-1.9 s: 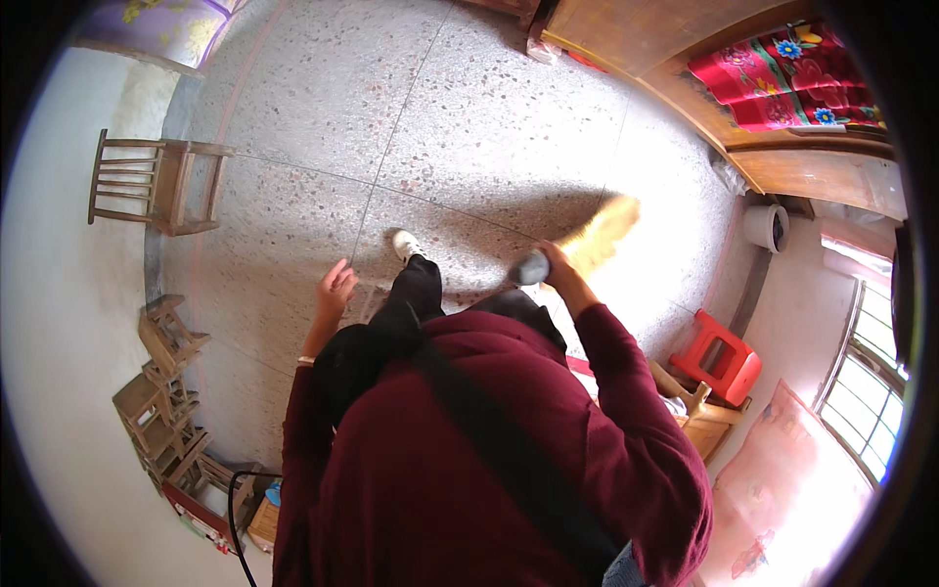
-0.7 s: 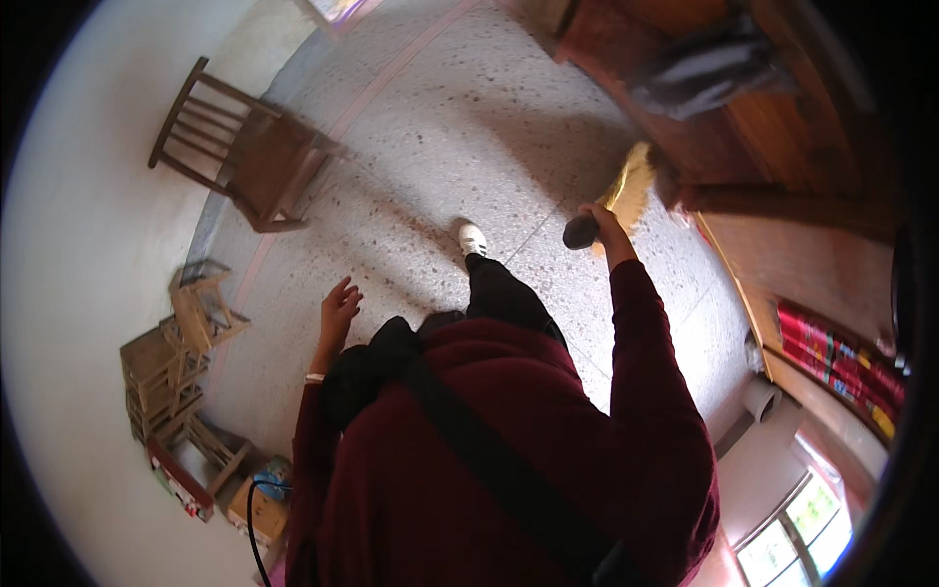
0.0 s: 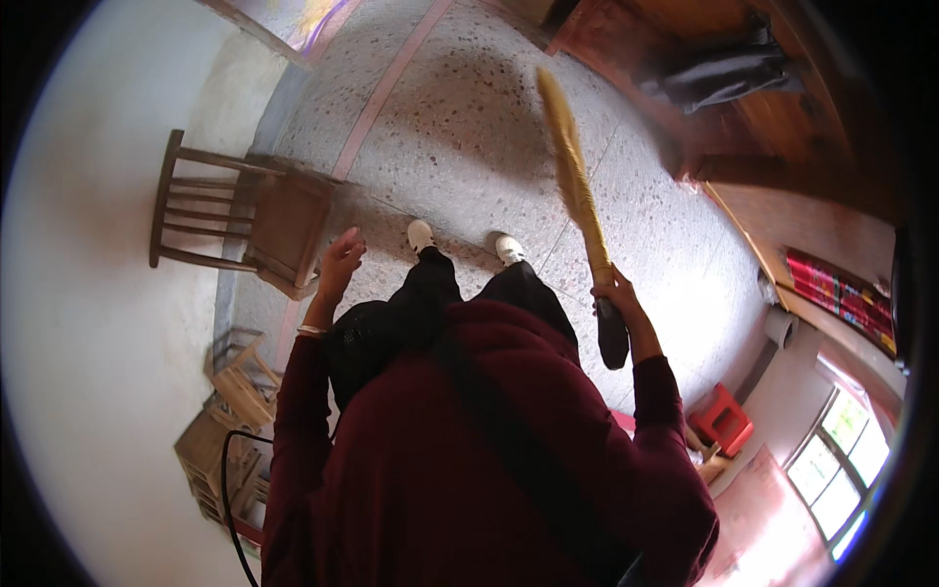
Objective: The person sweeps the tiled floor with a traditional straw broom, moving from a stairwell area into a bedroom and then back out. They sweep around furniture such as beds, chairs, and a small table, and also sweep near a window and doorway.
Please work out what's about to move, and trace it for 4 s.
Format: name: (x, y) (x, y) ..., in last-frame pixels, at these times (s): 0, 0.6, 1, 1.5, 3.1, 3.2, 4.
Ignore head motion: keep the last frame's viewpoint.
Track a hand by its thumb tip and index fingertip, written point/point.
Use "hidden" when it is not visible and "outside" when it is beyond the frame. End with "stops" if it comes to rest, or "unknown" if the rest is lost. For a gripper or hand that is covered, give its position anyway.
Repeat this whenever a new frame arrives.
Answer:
straw broom: (582, 210) (571, 250) (465, 113) outside outside outside (327, 57)
left hand: (360, 248)/(356, 233) (317, 214)/(318, 201) (297, 141)/(297, 130) (277, 26)/(280, 21) unknown
right hand: (593, 290)/(603, 264) (523, 250)/(534, 235) (409, 120)/(411, 126) (407, 4)/(402, 12) (319, 19)/(349, 29) (304, 16)/(335, 24) (303, 42)/(302, 47)

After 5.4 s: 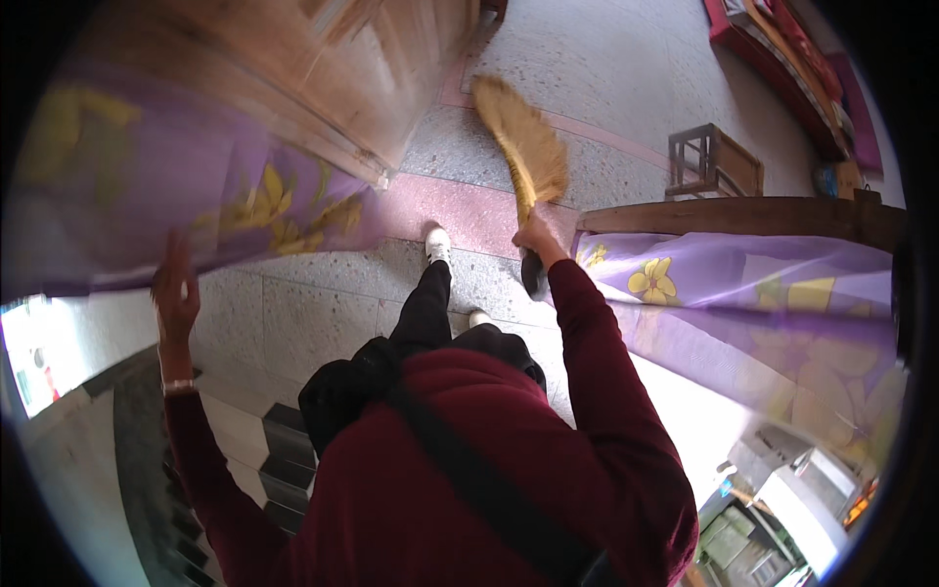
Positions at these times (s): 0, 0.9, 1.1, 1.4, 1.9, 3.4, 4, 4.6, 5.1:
straw broom: (524, 179) (491, 308) (483, 332) (472, 397) (550, 340) (267, 297) (198, 277) (146, 274) (106, 296)
purple floral mesh door curtain: (198, 198) (371, 258) (447, 254) (447, 254) (447, 254) (447, 254) (447, 254) (447, 254) hidden
left hand: (183, 270)/(185, 241) (336, 357)/(352, 341) (348, 428)/(353, 416) (355, 479)/(356, 470) (395, 501)/(392, 492) (308, 472)/(303, 466) (267, 446)/(263, 439) (185, 410)/(184, 403) (143, 369)/(142, 365)
right hand: (517, 239)/(534, 212) (564, 366)/(544, 330) (545, 387)/(530, 351) (542, 438)/(524, 402) (570, 400)/(575, 365) (309, 331)/(302, 306) (231, 304)/(228, 286) (167, 292)/(166, 275) (111, 295)/(116, 289)

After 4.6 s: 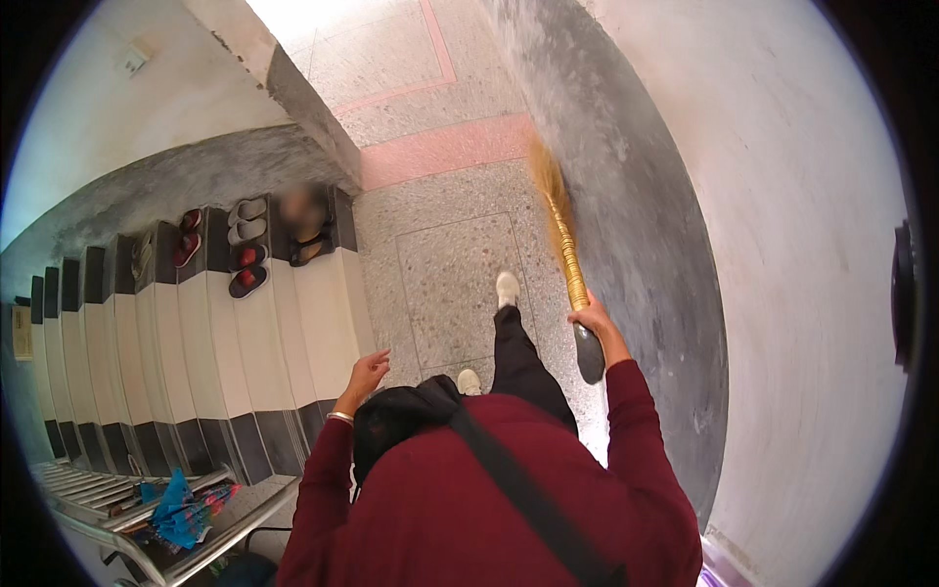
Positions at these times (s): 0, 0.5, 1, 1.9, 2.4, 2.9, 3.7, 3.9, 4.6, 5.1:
straw broom: (565, 244) (497, 129) (500, 90) (455, 12) outside outside outside outside outside outside
left hand: (385, 364)/(386, 350) (395, 238)/(395, 228) (390, 167)/(391, 163) (375, 66)/(375, 66) (372, 27)/(372, 30) (357, 12)/(357, 14) outside outside outside outside
right hand: (567, 314)/(576, 291) (524, 166)/(518, 160) (496, 114)/(501, 112) (466, 21)/(467, 23) outside/(472, 3) outside outside outside outside outside

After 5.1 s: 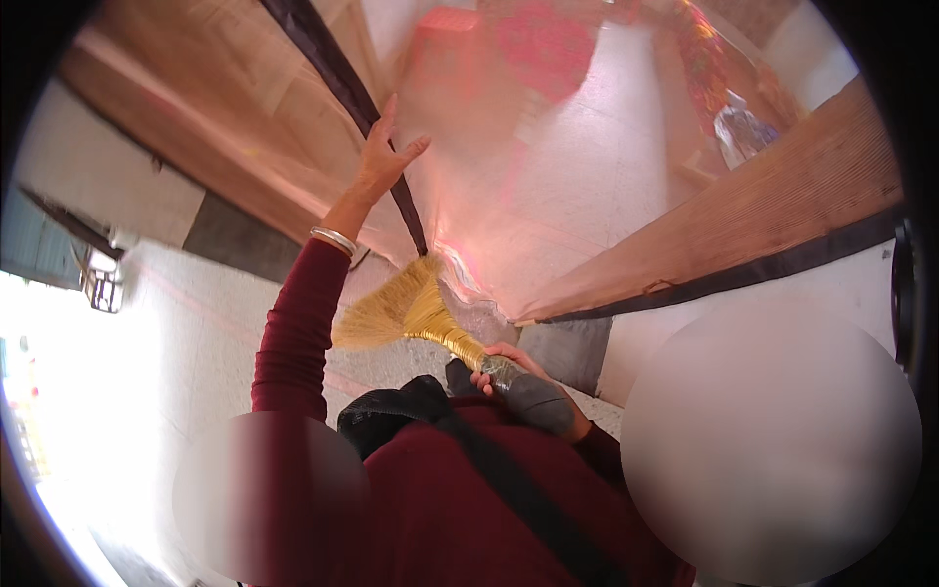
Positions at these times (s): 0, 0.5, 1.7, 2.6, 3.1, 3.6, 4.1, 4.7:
straw broom: (440, 327) (469, 267) (591, 159) (662, 239) (674, 231) (648, 134) (685, 143) (692, 120)
pink mesh door curtain: (543, 169) (622, 170) (687, 341) (587, 381) stops
left hand: (430, 140)/(396, 99) (541, 64)/(515, 31) (688, 178)/(733, 181) (641, 91)/(639, 100) (604, 92)/(600, 98) (582, 97)/(581, 101) (592, 89)/(592, 91) (615, 90)/(612, 95)
right hand: (497, 351)/(480, 364) (525, 294)/(498, 310) (568, 176)/(569, 186) (641, 243)/(641, 252) (647, 220)/(652, 232) (649, 159)/(653, 163) (678, 152)/(682, 158) (689, 130)/(689, 133)

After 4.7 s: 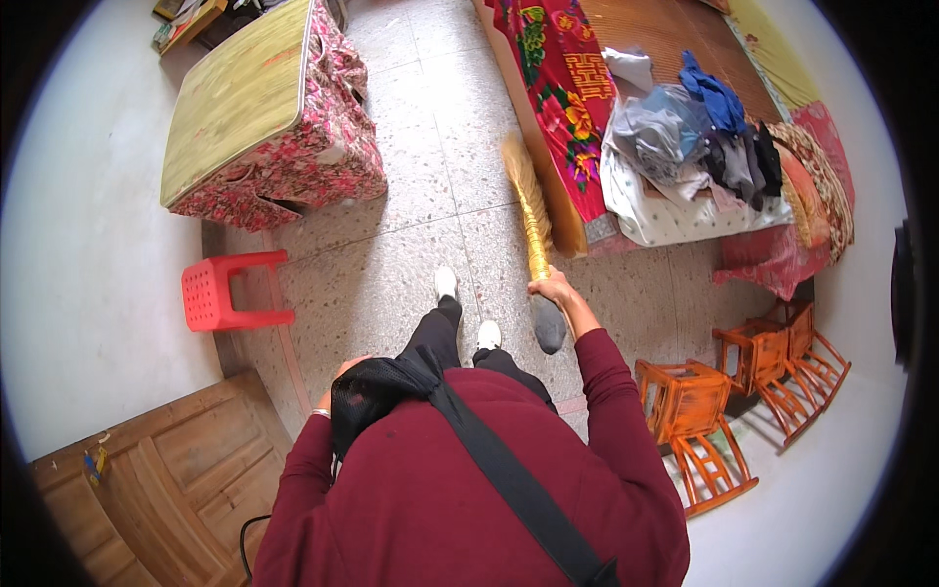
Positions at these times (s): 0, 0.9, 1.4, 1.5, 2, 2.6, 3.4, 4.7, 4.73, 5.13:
straw broom: (534, 238) (466, 91) (463, 31) (457, 14) outside outside outside outside outside outside
left hand: (368, 371)/(373, 361) (331, 184)/(333, 176) (343, 113)/(343, 111) (346, 98)/(346, 96) (350, 46)/(350, 48) (335, 34)/(335, 37) (355, 29)/(352, 33) (327, 1)/(314, 2) outside (295, 13)/(268, 36)
right hand: (529, 288)/(535, 271) (484, 126)/(487, 120) (473, 50)/(475, 51) (472, 29)/(473, 30) outside outside outside outside outside outside

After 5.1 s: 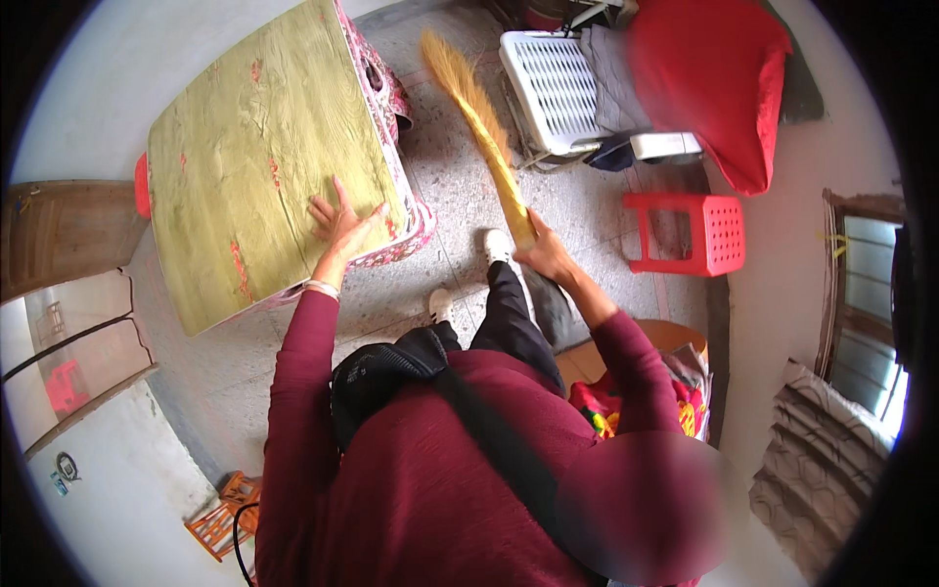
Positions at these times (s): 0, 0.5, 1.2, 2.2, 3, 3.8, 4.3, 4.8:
straw broom: (499, 173) (476, 137) (473, 43) (456, 70) (467, 105) (506, 223) (539, 248) (573, 297)
left hand: (388, 210)/(332, 179) (397, 227)/(339, 193) (403, 225)/(342, 197) (401, 227)/(341, 200) (398, 228)/(342, 192) (395, 216)/(338, 179) (360, 261)/(340, 234) (377, 360)/(370, 337)
right hand: (515, 255)/(533, 207) (488, 189)/(501, 159) (480, 88)/(494, 66) (453, 103)/(462, 99) (482, 147)/(492, 119) (538, 295)/(537, 253) (562, 323)/(562, 289) (607, 358)/(603, 328)

